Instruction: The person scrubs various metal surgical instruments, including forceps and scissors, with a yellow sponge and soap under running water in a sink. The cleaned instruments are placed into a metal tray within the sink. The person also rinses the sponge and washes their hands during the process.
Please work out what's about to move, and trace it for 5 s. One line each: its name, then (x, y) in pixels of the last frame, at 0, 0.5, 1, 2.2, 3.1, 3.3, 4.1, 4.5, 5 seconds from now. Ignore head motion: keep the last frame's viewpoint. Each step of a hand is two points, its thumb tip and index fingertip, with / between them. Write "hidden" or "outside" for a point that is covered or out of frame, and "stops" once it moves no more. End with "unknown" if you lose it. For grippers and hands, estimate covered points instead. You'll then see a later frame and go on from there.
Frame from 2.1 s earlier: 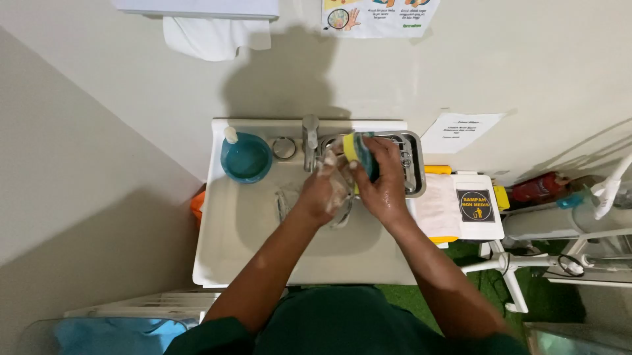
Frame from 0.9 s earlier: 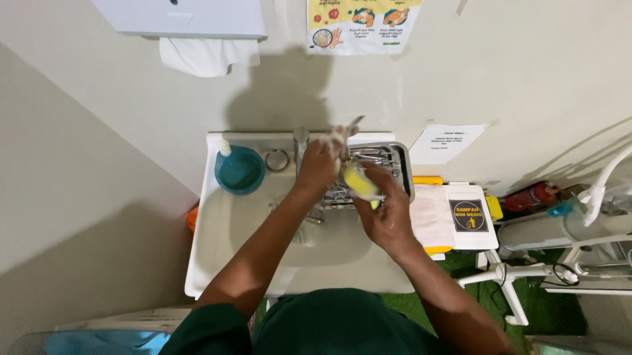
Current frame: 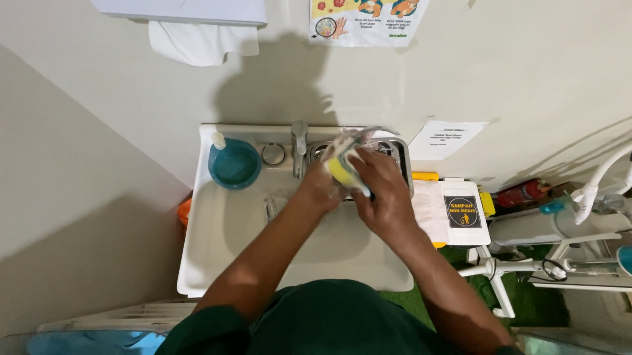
yellow and green sponge: (347, 172) (327, 167) (325, 161) (357, 155) (376, 144) (359, 156) (351, 151) (369, 143) (342, 143)
curved metal forceps: (355, 141) (331, 138) (329, 147) (318, 139) (323, 137) (329, 146) (322, 146) (319, 141) (309, 148)
left hand: (338, 142)/(359, 141) (319, 133)/(337, 134) (318, 148)/(331, 145) (313, 154)/(321, 138) (318, 163)/(324, 132) (325, 170)/(334, 151) (323, 167)/(330, 147) (309, 148)/(321, 147) (300, 149)/(302, 144)
right hand: (357, 186)/(351, 155) (335, 179)/(327, 153) (335, 174)/(327, 148) (364, 155)/(361, 144) (371, 145)/(379, 126) (358, 155)/(359, 134) (349, 155)/(352, 136) (368, 134)/(376, 118) (343, 148)/(358, 124)

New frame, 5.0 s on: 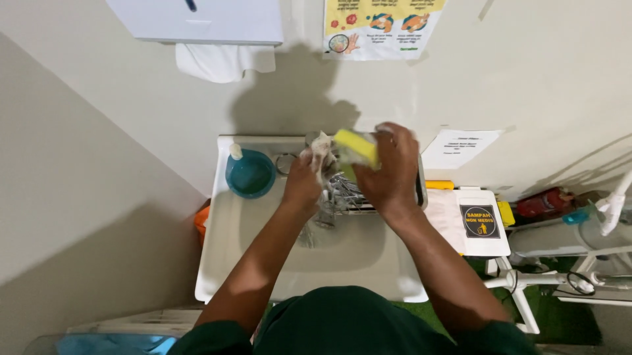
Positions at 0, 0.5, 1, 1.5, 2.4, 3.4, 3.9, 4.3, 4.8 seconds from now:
yellow and green sponge: (357, 151) (348, 183) (365, 199) (335, 210) (393, 201) (410, 212) (400, 211) stops
curved metal forceps: (323, 156) (316, 160) (312, 157) (311, 184) (284, 224) hidden hidden hidden hidden
left hand: (315, 157)/(316, 153) (314, 141)/(326, 140) (310, 141)/(330, 143) (311, 169)/(319, 171) (279, 231)/(276, 233) (312, 233)/(309, 228) (328, 208)/(322, 202) (329, 199)/(325, 197) (333, 201)/(329, 197)
right hand: (358, 156)/(372, 132) (347, 181)/(351, 164) (361, 190)/(367, 164) (323, 198)/(322, 194) (398, 185)/(389, 185) (418, 198)/(407, 196) (416, 200)/(402, 199) (420, 205)/(406, 203) (417, 203)/(405, 204)

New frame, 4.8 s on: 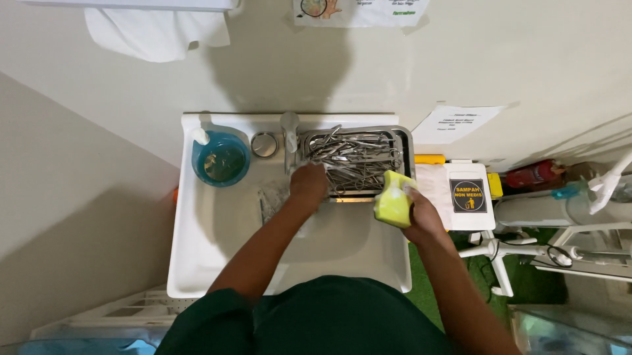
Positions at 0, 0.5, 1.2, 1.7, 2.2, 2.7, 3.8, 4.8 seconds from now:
yellow and green sponge: (394, 198) (361, 197) (378, 190) (408, 180) (370, 190) (360, 213) (387, 146) (371, 167)
metal surgical scissors: (321, 161) (333, 139) (344, 134) (329, 119) (352, 131) (352, 136) (369, 175) (339, 172)
left hand: (319, 184)/(316, 179) (333, 147)/(330, 156) (330, 150)/(338, 147) (332, 122)/(343, 111) (344, 133)/(362, 136) (353, 136)/(368, 143) (362, 176)/(366, 180) (346, 172)/(350, 172)
right hand: (409, 187)/(397, 186) (365, 186)/(369, 176) (379, 174)/(388, 150) (419, 164)/(420, 148) (363, 188)/(376, 154) (354, 204)/(357, 171) (388, 163)/(391, 135) (371, 166)/(375, 143)

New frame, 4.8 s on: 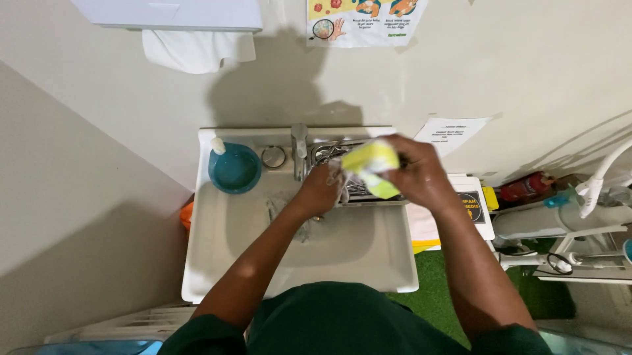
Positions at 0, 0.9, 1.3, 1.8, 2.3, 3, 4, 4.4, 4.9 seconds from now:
yellow and green sponge: (372, 166) (353, 192) (344, 198) (340, 200) (331, 208) (332, 166) (368, 189) (358, 186) (361, 171)
metal surgical scissors: (343, 175) (317, 175) (314, 179) (307, 184) (303, 186) (314, 191) (278, 232) (277, 226) (280, 219)
left hand: (349, 174)/(353, 175) (309, 145)/(325, 148) (295, 140)/(319, 151) (293, 149)/(318, 154) (288, 145)/(326, 154) (307, 155)/(340, 158) (274, 221)/(279, 226) (276, 231)/(274, 224) (282, 234)/(271, 225)
right hand: (372, 165)/(375, 144) (347, 195)/(339, 176) (339, 201)/(333, 181) (331, 207)/(330, 187) (334, 206)/(323, 184) (341, 174)/(336, 147) (379, 189)/(368, 178) (370, 182)/(354, 177) (376, 163)/(360, 158)

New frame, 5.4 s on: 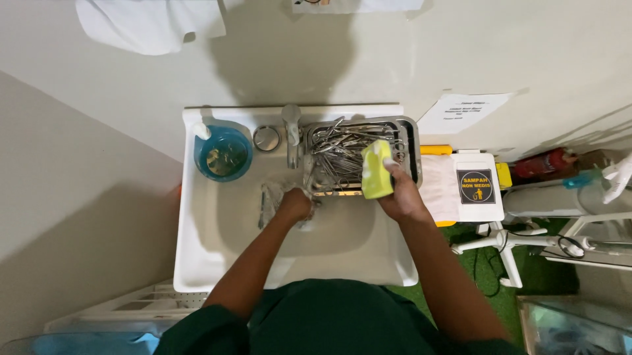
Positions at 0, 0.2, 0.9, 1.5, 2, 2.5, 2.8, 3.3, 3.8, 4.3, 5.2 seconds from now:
yellow and green sponge: (376, 169) (360, 181) (307, 149) (318, 199) (296, 179) (311, 196) (351, 153) (343, 168) (305, 162) (328, 194) (355, 187)
slim metal surgical instrument: hidden hidden (271, 200) (298, 192) (262, 205) (300, 197) (328, 185) (321, 184) (297, 165) (281, 147) (300, 146)
left hand: (311, 214)/(303, 211) (304, 212)/(306, 220) (271, 196)/(280, 197) (299, 183)/(307, 186) (253, 196)/(264, 196) (302, 196)/(311, 194) (320, 194)/(326, 185) (319, 191)/(325, 179) (308, 156)/(308, 137) (289, 173)/(294, 135) (303, 137)/(312, 135)
right hand: (389, 164)/(385, 152) (366, 179)/(366, 160) (314, 147)/(302, 143) (323, 187)/(311, 184) (306, 174)/(297, 169) (315, 196)/(312, 174) (347, 174)/(333, 156) (340, 185)/(333, 174) (318, 189)/(304, 164) (339, 190)/(327, 171) (365, 187)/(348, 169)

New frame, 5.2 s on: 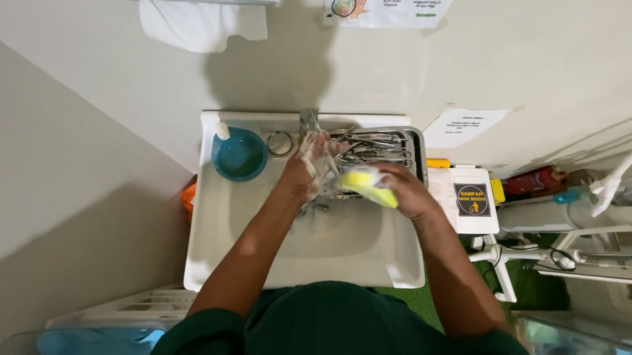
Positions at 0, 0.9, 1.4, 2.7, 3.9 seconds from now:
yellow and green sponge: (368, 186) (348, 180) (345, 169) (308, 139) (433, 212)
slim metal surgical instrument: (318, 146) (324, 182) (319, 183) (273, 213) hidden
left hand: (322, 137)/(329, 136) (322, 159)/(345, 171) (328, 188)/(334, 188) (279, 230)/(284, 222) (336, 158)/(331, 146)
right hand: (379, 186)/(362, 169) (352, 206)/(337, 192) (353, 192)/(342, 175) (315, 152)/(316, 123) (440, 210)/(439, 197)

